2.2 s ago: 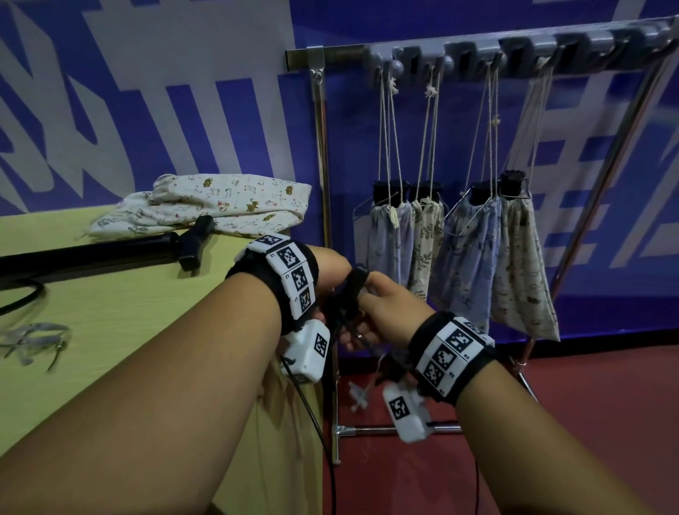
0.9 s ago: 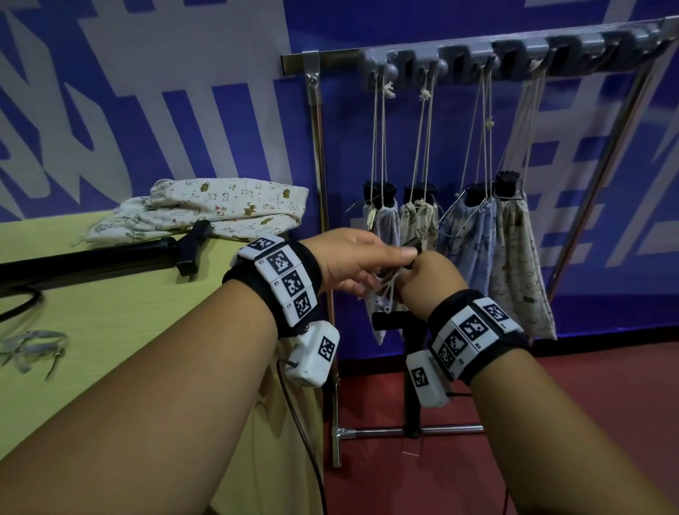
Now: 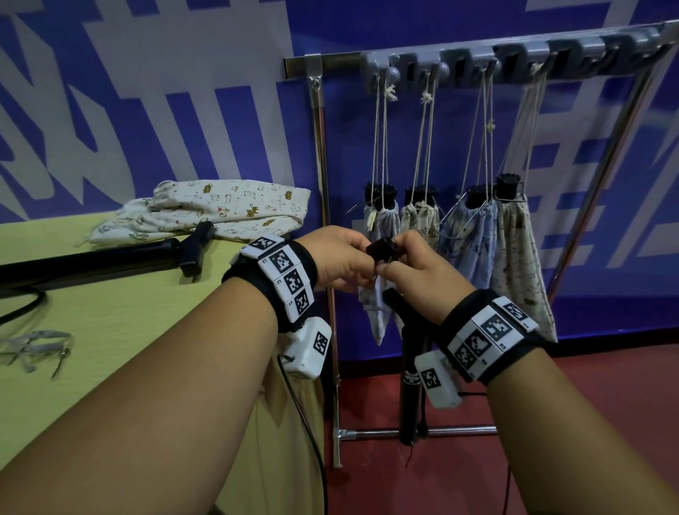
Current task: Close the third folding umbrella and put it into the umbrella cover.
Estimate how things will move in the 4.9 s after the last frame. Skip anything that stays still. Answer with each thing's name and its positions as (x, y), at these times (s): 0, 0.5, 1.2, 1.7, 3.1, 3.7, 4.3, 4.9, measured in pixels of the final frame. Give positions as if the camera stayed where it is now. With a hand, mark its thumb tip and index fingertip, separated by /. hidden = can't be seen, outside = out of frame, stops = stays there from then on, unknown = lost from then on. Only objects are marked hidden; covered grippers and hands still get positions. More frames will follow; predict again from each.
black hand pump with hose: (411, 356) (401, 348) (322, 344) (223, 431) (243, 448) (322, 402) (377, 355) (400, 349)
small metal inflation needle: (59, 363) (59, 363) hidden hidden hidden (215, 212) (317, 178) (350, 221)
left hand: (369, 279)/(379, 265) (369, 265)/(381, 254) (218, 207)/(228, 194) (20, 285)/(37, 288) (83, 338)/(95, 333) (199, 221)/(206, 206) (308, 188)/(327, 171) (347, 225)/(346, 208)
right hand: (378, 264)/(385, 256) (373, 237)/(370, 232) (234, 161)/(253, 176) (87, 220)/(109, 232) (112, 249)/(135, 259) (249, 202)/(242, 218) (363, 189)/(352, 203) (388, 230)/(379, 240)

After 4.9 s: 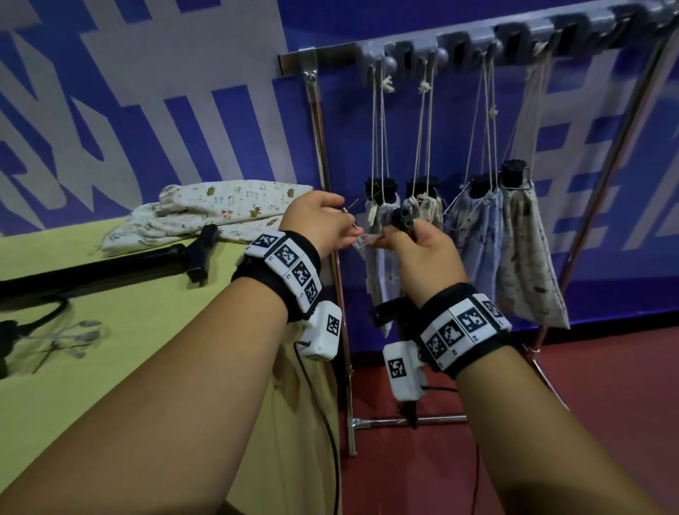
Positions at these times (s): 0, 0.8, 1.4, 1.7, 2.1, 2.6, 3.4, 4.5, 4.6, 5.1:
black hand pump with hose: (405, 345) (403, 344) (393, 344) (405, 341) (402, 339) (402, 341) (381, 308) (355, 260) (349, 253) (340, 255)
small metal inflation needle: (351, 218) (357, 234) (361, 237) hidden hidden hidden hidden hidden hidden hidden
left hand: (349, 222)/(347, 204) (353, 231)/(363, 217) (360, 215)/(367, 224) (362, 216)/(369, 227) (365, 217)/(365, 234) (362, 231)/(378, 213) (363, 200)/(360, 193) (235, 108)/(272, 137) (221, 110)/(253, 144) unknown
right hand: (389, 226)/(380, 237) (389, 230)/(379, 238) (392, 229)/(382, 232) (397, 227)/(388, 229) (397, 228)/(389, 231) (381, 238)/(374, 244) (409, 278)/(392, 256) (320, 165)/(327, 189) (308, 155)/(318, 183) (297, 162)/(310, 191)

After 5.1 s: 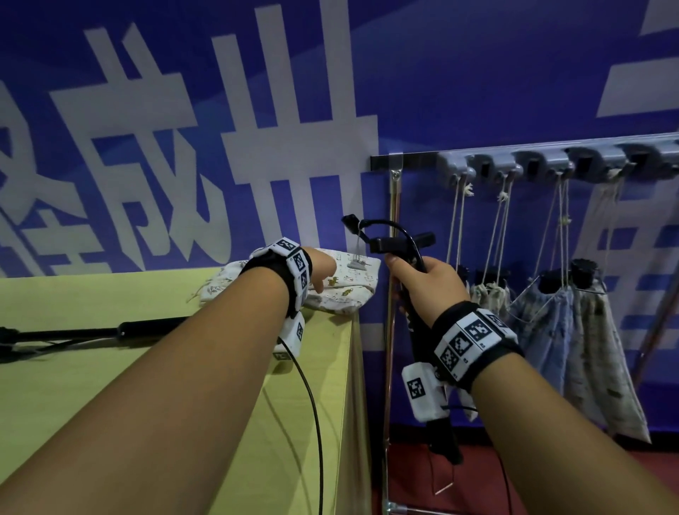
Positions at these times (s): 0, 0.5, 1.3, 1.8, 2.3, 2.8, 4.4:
black hand pump with hose: (421, 340) (422, 340) (445, 344) (456, 380) (466, 377) (496, 409) (471, 431)
white drawstring bag with brown cartoon print: (342, 284) (338, 275) (415, 251) (424, 332) (434, 360) (441, 413) (434, 415)
right hand: (390, 253)/(397, 277) (393, 259)/(400, 278) (413, 257)/(415, 247) (430, 286)/(439, 275) (449, 283)/(457, 280) (469, 314)/(477, 311) (453, 347)/(446, 354)

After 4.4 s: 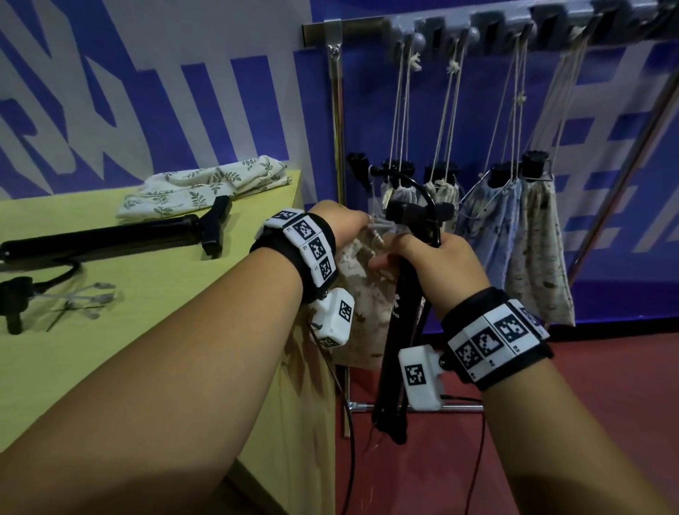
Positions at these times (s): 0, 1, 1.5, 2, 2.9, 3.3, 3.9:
black hand pump with hose: (404, 319) (416, 328) (415, 330) (431, 326) (436, 326) (438, 328) (434, 316)
white drawstring bag with brown cartoon print: (366, 306) (364, 302) (362, 304) (368, 291) (371, 310) (368, 312) (363, 296)
right hand: (389, 238)/(383, 247) (394, 248)/(396, 265) (398, 251)/(402, 268) (402, 259)/(400, 263) (403, 260)/(407, 256) (404, 268)/(402, 262) (402, 282)/(404, 283)

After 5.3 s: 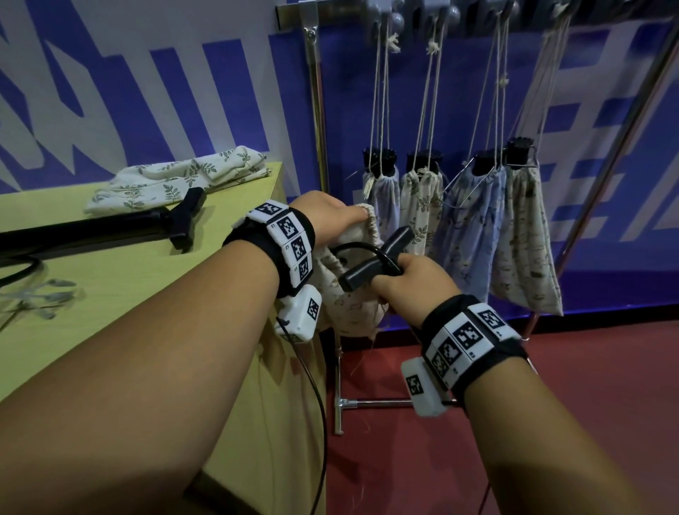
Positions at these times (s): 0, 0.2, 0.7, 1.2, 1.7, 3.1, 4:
black hand pump with hose: (408, 313) (399, 314) (408, 352) (378, 367) (368, 335) (379, 250) (372, 254)
white drawstring bag with brown cartoon print: (350, 292) (353, 293) (356, 283) (354, 279) (344, 252) (354, 311) (366, 319)
left hand: (369, 204)/(352, 227) (375, 211)/(360, 234) (394, 227)/(391, 232) (380, 267)/(389, 242) (346, 221)/(344, 207) (382, 276)/(390, 251) (378, 258)/(375, 244)
right hand: (375, 281)/(379, 284) (362, 283)/(364, 278) (361, 294)/(364, 302) (363, 286)/(361, 293) (341, 297)/(347, 270) (388, 249)/(367, 263) (395, 260)/(394, 272)

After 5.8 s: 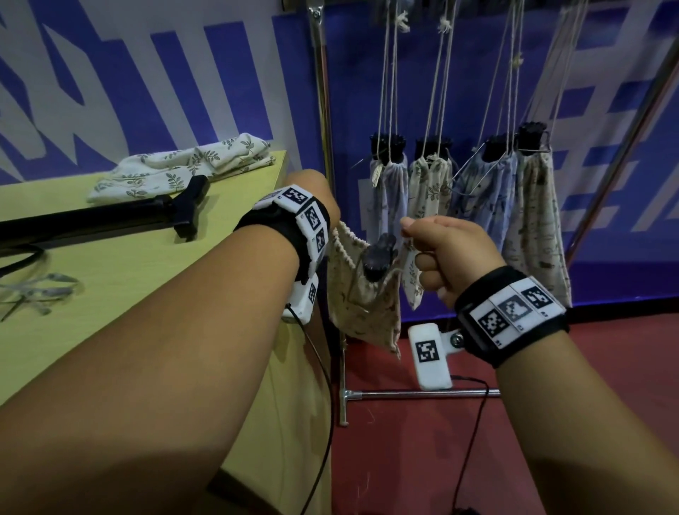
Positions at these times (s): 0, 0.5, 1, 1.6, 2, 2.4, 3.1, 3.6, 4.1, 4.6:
black hand pump with hose: (378, 263) (392, 273) (391, 269) (398, 257) (390, 255) (372, 251) (360, 250) (373, 283) (413, 304) (472, 282)
white drawstring bag with brown cartoon print: (364, 297) (364, 321) (381, 295) (371, 290) (371, 299) (353, 316) (362, 316) (363, 330) (407, 362) (459, 357)
left hand: (326, 211)/(321, 209) (347, 180)/(336, 188) (383, 174)/(387, 133) (353, 183)/(332, 130) (339, 180)/(316, 136) (318, 168)/(292, 125) (331, 158)/(322, 119) (357, 179)/(349, 180) (401, 218)/(409, 214) (476, 157)/(489, 156)
right hand: (405, 224)/(413, 237) (404, 210)/(400, 187) (409, 208)/(433, 161) (457, 199)/(467, 166) (442, 199)/(432, 188) (407, 230)/(403, 232) (422, 205)/(408, 208) (421, 193)/(406, 194) (417, 207)/(406, 207) (512, 153)/(498, 145)

